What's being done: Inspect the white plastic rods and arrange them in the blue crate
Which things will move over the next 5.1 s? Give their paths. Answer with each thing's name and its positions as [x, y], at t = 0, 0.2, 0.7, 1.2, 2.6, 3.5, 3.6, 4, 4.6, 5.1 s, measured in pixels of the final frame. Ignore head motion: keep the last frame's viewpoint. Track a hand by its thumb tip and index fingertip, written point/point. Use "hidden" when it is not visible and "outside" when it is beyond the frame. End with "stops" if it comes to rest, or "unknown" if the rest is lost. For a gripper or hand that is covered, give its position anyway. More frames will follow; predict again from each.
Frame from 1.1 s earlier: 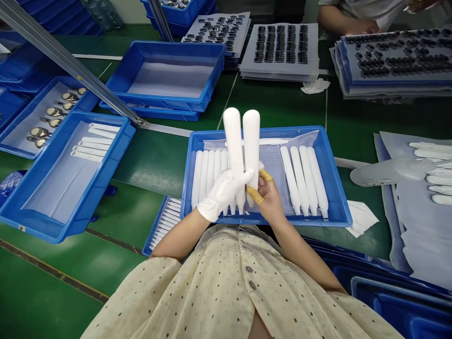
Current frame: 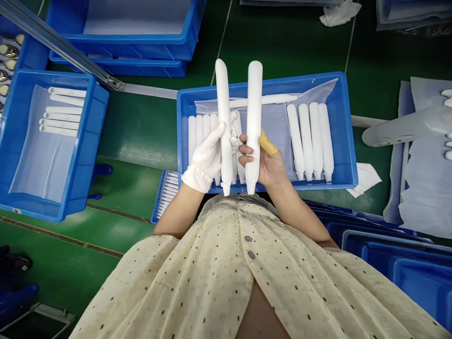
white plastic rod: [225, 127] [226, 129] [230, 130] [222, 118] [209, 151] [223, 151] [226, 151] [233, 147] [237, 151] [237, 155]
white plastic rod: [254, 127] [252, 121] [249, 126] [251, 131] [254, 150] [248, 146] stops
left hand: [222, 118]/[233, 113] [221, 119]/[233, 115] [238, 133]/[239, 134] [236, 124]/[237, 145] [196, 114]/[220, 127] [204, 106]/[216, 111] unknown
right hand: [256, 133]/[244, 132] [252, 138]/[245, 124] [246, 154]/[248, 131] [257, 156]/[254, 143] [254, 145]/[258, 134] [234, 171]/[226, 163] [239, 173]/[231, 162] [251, 170]/[241, 163] [258, 171]/[258, 183] [255, 166]/[248, 186]

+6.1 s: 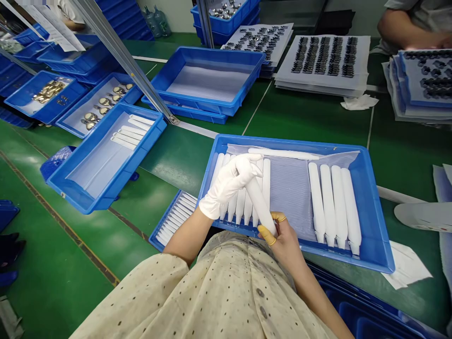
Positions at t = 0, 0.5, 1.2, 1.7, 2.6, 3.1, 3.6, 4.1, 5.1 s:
white plastic rod: [256, 196] [285, 192] [277, 196] stops
white plastic rod: [317, 202] [317, 202] [317, 202] [322, 206] [255, 183] [267, 162] [249, 147] [260, 170] [263, 173]
white plastic rod: [328, 204] [328, 204] [328, 204] [336, 212] [272, 183] [285, 166] [286, 171] [284, 172] [292, 176]
left hand: [256, 170]/[259, 173] [254, 161]/[256, 154] [277, 201]/[279, 189] [333, 201]/[324, 182] [281, 141]/[278, 145] [292, 179]/[297, 170] [264, 164]/[271, 158] [262, 175]/[270, 169] [262, 173]/[275, 177]
right hand: [258, 225]/[263, 220] [277, 207]/[283, 193] [311, 165]/[310, 166] [321, 154]/[313, 160] [265, 235]/[259, 212] [261, 228]/[256, 210] [281, 195]/[280, 178] [278, 196]/[274, 180] [292, 196]/[281, 181]

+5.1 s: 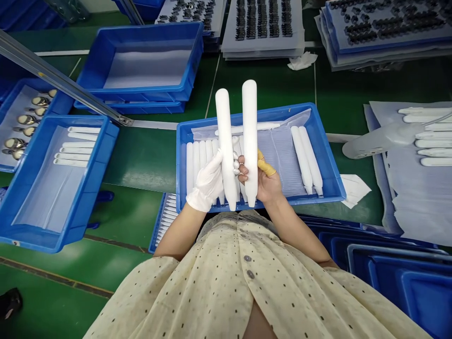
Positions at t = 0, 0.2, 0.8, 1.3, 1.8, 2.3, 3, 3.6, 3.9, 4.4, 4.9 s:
white plastic rod: [226, 149] [228, 151] [223, 145] [212, 140] [204, 124] [207, 154] [225, 161] [250, 167] [272, 161] [263, 163] [263, 163]
white plastic rod: [250, 143] [249, 145] [242, 141] [245, 146] [243, 160] [265, 164] [255, 166] stops
left hand: [224, 148]/[236, 149] [225, 149]/[232, 153] [234, 154]/[238, 145] [226, 146]/[245, 142] [229, 126]/[230, 132] [211, 147]/[219, 142] [244, 149]/[234, 133] [234, 127]/[236, 119] [251, 155]/[250, 145] [265, 172]/[268, 159] [267, 170]/[265, 161]
right hand: [254, 161]/[245, 151] [249, 164]/[244, 148] [240, 174]/[241, 153] [253, 176]/[251, 157] [258, 182]/[250, 170] [264, 163]/[268, 152] [228, 183]/[224, 181] [259, 179]/[243, 175] [270, 170]/[272, 156] [285, 151]/[284, 146] [281, 127]/[289, 125]

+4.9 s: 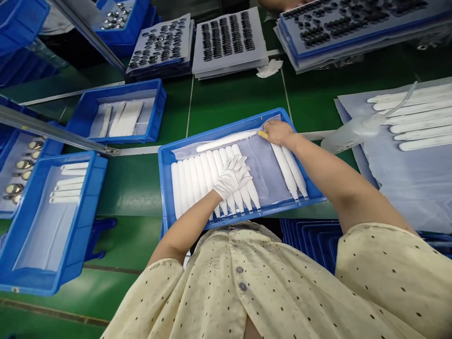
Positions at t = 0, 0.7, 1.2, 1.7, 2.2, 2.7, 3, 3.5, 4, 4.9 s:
white plastic rod: [284, 168] [287, 168] [206, 161] [185, 194] [186, 169] [154, 171] [158, 174] [179, 174] [176, 166] [185, 170]
white plastic rod: [294, 167] [298, 168] [221, 155] [199, 186] [206, 160] [191, 157] [206, 169] [207, 165] [206, 164] [217, 163]
left hand: [250, 177]/[248, 168] [292, 156]/[287, 146] [212, 130]/[215, 124] [182, 134]/[181, 138] [216, 182]/[228, 162] [201, 173]/[209, 165] [174, 162]/[187, 156] [195, 167]/[199, 158] [223, 187]/[208, 164] [195, 167]/[205, 162]
right hand: [258, 133]/[266, 129] [271, 119]/[263, 126] [225, 205]/[224, 185] [226, 225]/[216, 206] [222, 222]/[214, 214] [207, 188]/[217, 164] [215, 185]/[211, 169] [216, 184]/[210, 168] [214, 182]/[209, 169] [219, 177]/[220, 162]

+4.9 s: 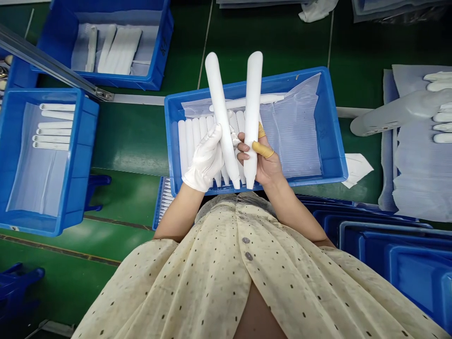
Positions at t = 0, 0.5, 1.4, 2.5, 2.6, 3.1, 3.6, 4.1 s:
white plastic rod: [222, 118] [222, 127] [223, 133] [283, 136] [282, 145] stops
white plastic rod: [252, 120] [244, 126] [270, 124] [268, 146] stops
white plastic rod: [244, 102] [244, 102] [244, 102] [244, 102] [244, 102] [245, 98] [255, 134] [216, 131]
left hand: [218, 124]/[232, 119] [224, 128]/[231, 124] [222, 121]/[234, 119] [278, 146]/[280, 134] [281, 153]/[283, 138] [278, 164]/[284, 149] [254, 102]/[252, 111] [188, 55]/[213, 36]
right hand: [248, 139]/[249, 123] [246, 149]/[241, 131] [267, 142]/[273, 121] [283, 148]/[286, 137] [286, 140]/[285, 137] [269, 103]/[264, 98] [259, 161]/[270, 153] [247, 171]/[235, 181]

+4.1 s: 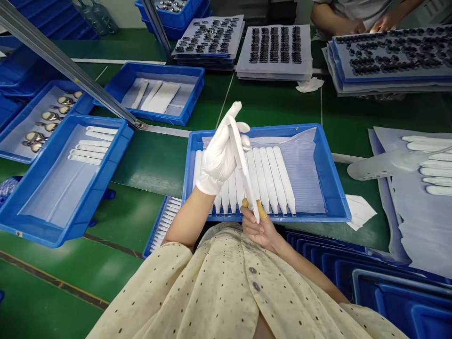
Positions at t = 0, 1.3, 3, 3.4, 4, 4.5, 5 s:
white plastic rod: [244, 169] [243, 150] [290, 179] [275, 176] stops
blue plastic crate with liner: [264, 174] [264, 174] [264, 174] [242, 167] [244, 167] [248, 166] [251, 167]
left hand: [225, 118]/[241, 107] [239, 132]/[253, 127] [212, 176]/[211, 163] [201, 170]/[200, 158] [228, 161]/[225, 149] [238, 165]/[232, 149] [244, 165]/[242, 149]
right hand: [256, 201]/[244, 209] [249, 206]/[243, 191] [294, 190]/[293, 179] [279, 186]/[281, 175] stops

